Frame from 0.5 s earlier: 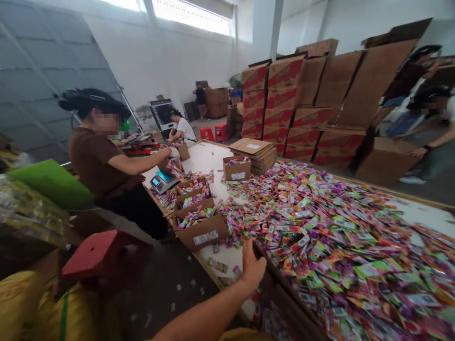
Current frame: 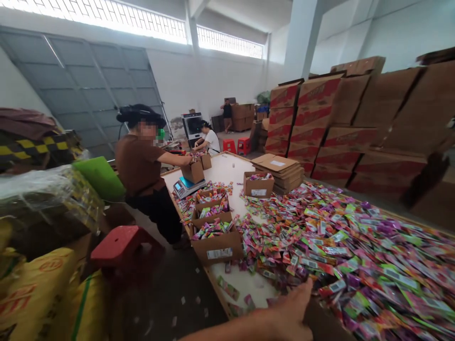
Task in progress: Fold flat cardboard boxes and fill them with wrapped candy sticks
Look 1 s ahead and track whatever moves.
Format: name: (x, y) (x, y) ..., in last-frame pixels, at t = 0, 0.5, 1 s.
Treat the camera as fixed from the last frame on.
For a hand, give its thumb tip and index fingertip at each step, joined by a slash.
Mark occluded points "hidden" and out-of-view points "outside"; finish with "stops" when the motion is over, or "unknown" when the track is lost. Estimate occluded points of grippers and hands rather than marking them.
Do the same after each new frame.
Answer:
small brown cardboard box with white label: (328, 322) outside outside
left hand: outside/(306, 280) outside/(300, 313) (286, 336)/(294, 323)

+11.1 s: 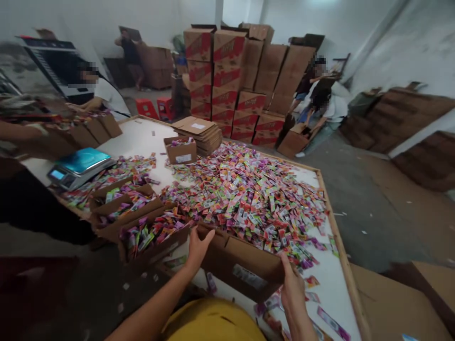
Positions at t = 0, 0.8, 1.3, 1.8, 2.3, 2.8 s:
small brown cardboard box with white label: (240, 263) (235, 265) (236, 262) (237, 270) (224, 271) (232, 266)
right hand: (283, 254)/(279, 257) (272, 277)/(268, 280) (273, 266)/(280, 282) (258, 268)/(267, 269) (246, 286)/(245, 255) (240, 270)/(242, 264)

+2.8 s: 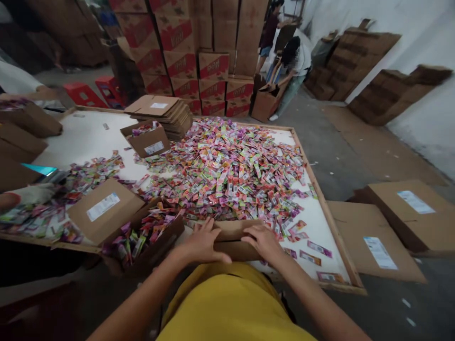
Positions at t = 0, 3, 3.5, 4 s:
small brown cardboard box with white label: (233, 241) (237, 229) (237, 229) (251, 211)
bunch of wrapped candy sticks: hidden (234, 210) (243, 209) (251, 208)
right hand: (242, 240)/(243, 235) (258, 205)/(252, 194) unknown

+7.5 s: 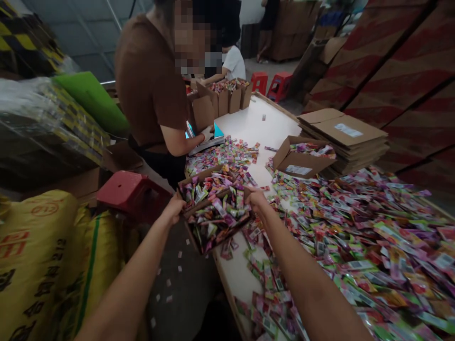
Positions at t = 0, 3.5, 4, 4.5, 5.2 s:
small brown cardboard box with white label: (219, 218) (224, 233) stops

